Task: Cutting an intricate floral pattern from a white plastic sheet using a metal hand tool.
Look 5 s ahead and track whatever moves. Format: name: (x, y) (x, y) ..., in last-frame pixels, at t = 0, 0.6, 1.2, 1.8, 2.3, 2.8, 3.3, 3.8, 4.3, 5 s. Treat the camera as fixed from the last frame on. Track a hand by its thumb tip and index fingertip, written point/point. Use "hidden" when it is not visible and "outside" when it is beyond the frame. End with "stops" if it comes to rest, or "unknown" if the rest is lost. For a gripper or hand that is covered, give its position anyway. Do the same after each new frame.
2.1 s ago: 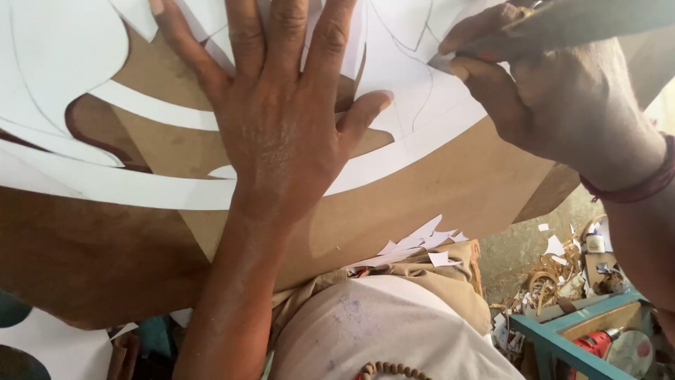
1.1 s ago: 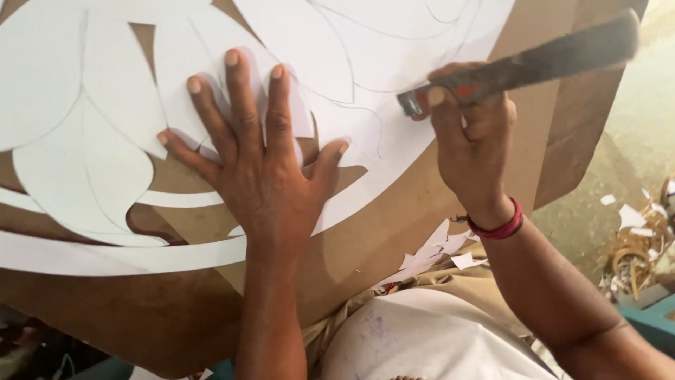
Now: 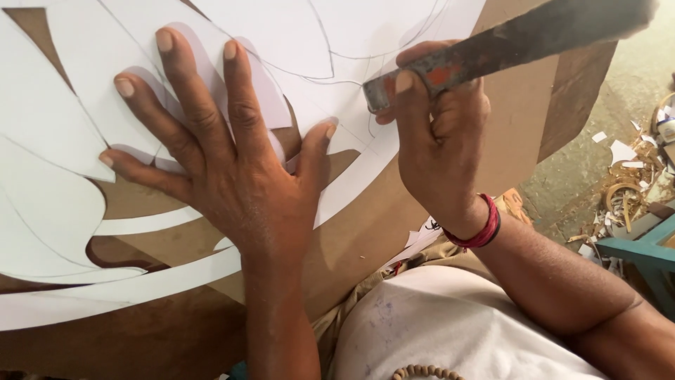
long metal cutting blade: (512, 44) (489, 12) (388, 24) (360, 36) (417, 28) (445, 0) (443, 5) (433, 32) (442, 31) (372, 48)
white floral-pattern plastic sheet: (148, 69) (104, 106) (104, 125) (103, 131) (110, 143) (82, 124) (82, 119) (97, 118) (97, 110) (107, 138)
left hand: (336, 118)/(231, 51) (322, 132)/(225, 60) (315, 138)/(222, 64) (315, 148)/(211, 62) (319, 139)/(218, 66) (315, 142)/(204, 66) (314, 145)/(212, 70) (320, 139)/(219, 66) (325, 142)/(221, 63) (310, 143)/(206, 70)
right hand: (408, 76)/(408, 66) (368, 46)/(367, 48) (344, 51)/(339, 61) (351, 62)/(353, 53) (368, 83)/(378, 69) (368, 63)/(375, 76) (357, 51)/(360, 47) (351, 63)/(351, 55) (360, 74)/(354, 69) (311, 91)/(301, 88)

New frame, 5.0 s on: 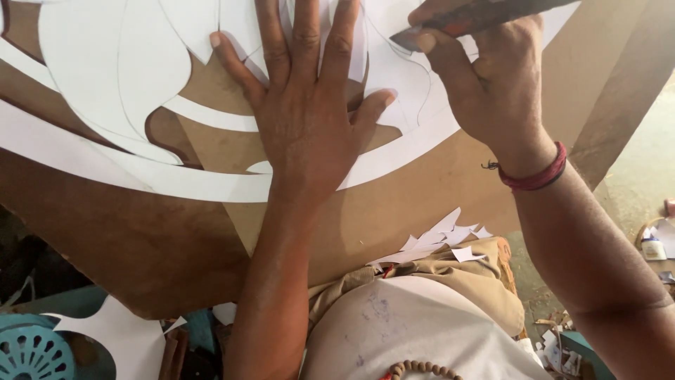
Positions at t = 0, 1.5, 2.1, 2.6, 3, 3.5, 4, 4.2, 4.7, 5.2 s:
long metal cutting blade: (501, 11) (505, 40) (548, 89) (615, 94) (609, 48) (596, 46) (579, 80) (569, 82) (574, 103) (600, 81)
white floral-pattern plastic sheet: (241, 26) (248, 57) (239, 9) outside outside outside outside outside outside outside
small white plastic offcut: hidden hidden (433, 61) (622, 148) hidden hidden hidden hidden hidden hidden
left hand: (394, 95)/outside (385, 107)/(346, 16) (395, 105)/(350, 3) (404, 98)/(358, 15) (420, 118)/(390, 35) (424, 109)/(398, 33) (422, 110)/(398, 33) (425, 109)/(403, 30) (411, 112)/(408, 37) (416, 80)/(411, 15)
right hand: (432, 37)/(426, 31) (445, 68)/(443, 66) (464, 80)/(467, 71) (524, 94)/(536, 73) (521, 50)/(526, 45) (515, 49)/(521, 40) (496, 76)/(506, 64) (487, 82)/(492, 75) (500, 92)/(504, 83) (509, 80)/(515, 66)

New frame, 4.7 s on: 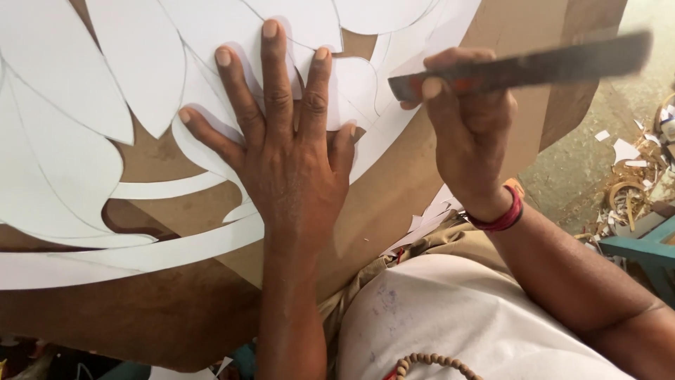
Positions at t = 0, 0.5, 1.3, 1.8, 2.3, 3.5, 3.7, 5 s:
long metal cutting blade: (522, 71) (536, 48) (493, 3) (468, 15) (427, 18) (469, 31) (466, 37) (463, 59)
white floral-pattern plastic sheet: (195, 53) (167, 45) (166, 46) (162, 57) (162, 65) (161, 72) (161, 77) (164, 78)
left hand: (360, 125)/(326, 57) (350, 96)/(319, 35) (352, 90)/(315, 36) (354, 93)/(314, 36) (351, 92)/(312, 43) (355, 99)/(312, 41) (351, 99)/(310, 40) (351, 91)/(306, 35)
right hand: (441, 79)/(442, 69) (441, 72)/(441, 58) (410, 29)/(405, 21) (409, 31)/(408, 25) (402, 33)/(398, 33) (403, 59)/(407, 56) (398, 64)/(402, 65) (388, 87)/(387, 77)

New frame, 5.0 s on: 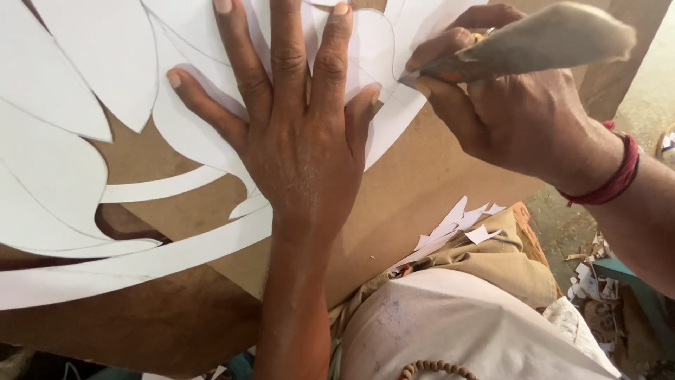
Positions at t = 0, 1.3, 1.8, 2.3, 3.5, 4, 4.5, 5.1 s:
long metal cutting blade: (517, 50) outside outside (524, 36) (343, 37) (257, 128) (284, 120) (318, 102)
white floral-pattern plastic sheet: (179, 47) (150, 59) (147, 87) (214, 67) (254, 100) (286, 150) (285, 161) (293, 159)
left hand: (386, 79)/(341, 12) (340, 166)/(312, 100) (265, 164)/(265, 116) (132, 121)/(174, 80) (284, 185)/(199, 149) (304, 171)/(198, 147) (301, 176)/(195, 156) (307, 177)/(199, 153)
right hand: (427, 77)/(426, 66) (494, 24)/(493, 21) (491, 13)/(486, 5) (428, 90)/(417, 87) (268, 107)/(280, 96) (298, 113)/(286, 128) (286, 128)/(278, 134) (301, 130)/(294, 145)

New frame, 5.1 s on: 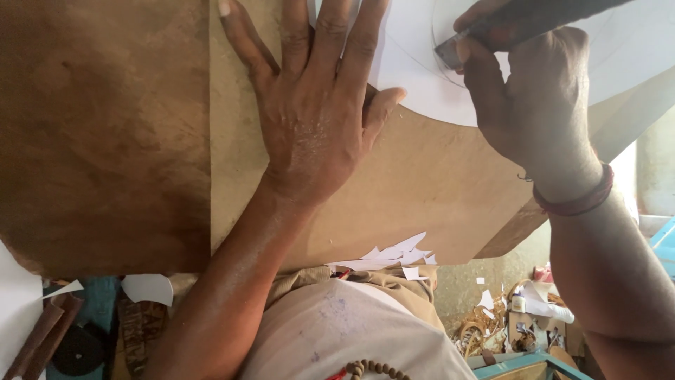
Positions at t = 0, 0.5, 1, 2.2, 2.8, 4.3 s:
long metal cutting blade: (543, 15) (556, 21) (565, 27) (540, 43) outside outside
white floral-pattern plastic sheet: (432, 63) (436, 64) (442, 69) (457, 57) outside (413, 42)
left hand: (408, 95)/outside (396, 101)/outside (386, 103)/(365, 9) (384, 96)/(361, 0) (391, 80)/outside (391, 76)/outside
right hand: (478, 38)/(477, 41) (482, 51)/(491, 56) (483, 65)/(491, 73) (479, 81)/(478, 69) (447, 12)/(457, 10) outside

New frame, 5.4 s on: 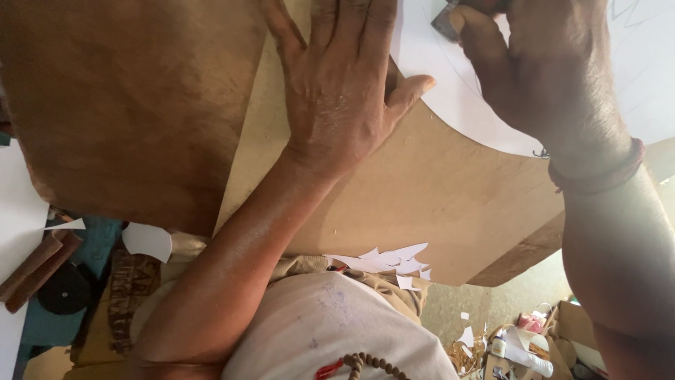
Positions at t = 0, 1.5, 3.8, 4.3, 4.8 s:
long metal cutting blade: (448, 19) (450, 23) hidden hidden (504, 65)
white floral-pattern plastic sheet: (464, 74) (444, 68) hidden hidden (481, 103)
right hand: (545, 24)/(541, 20) (495, 30)/(494, 31) unknown

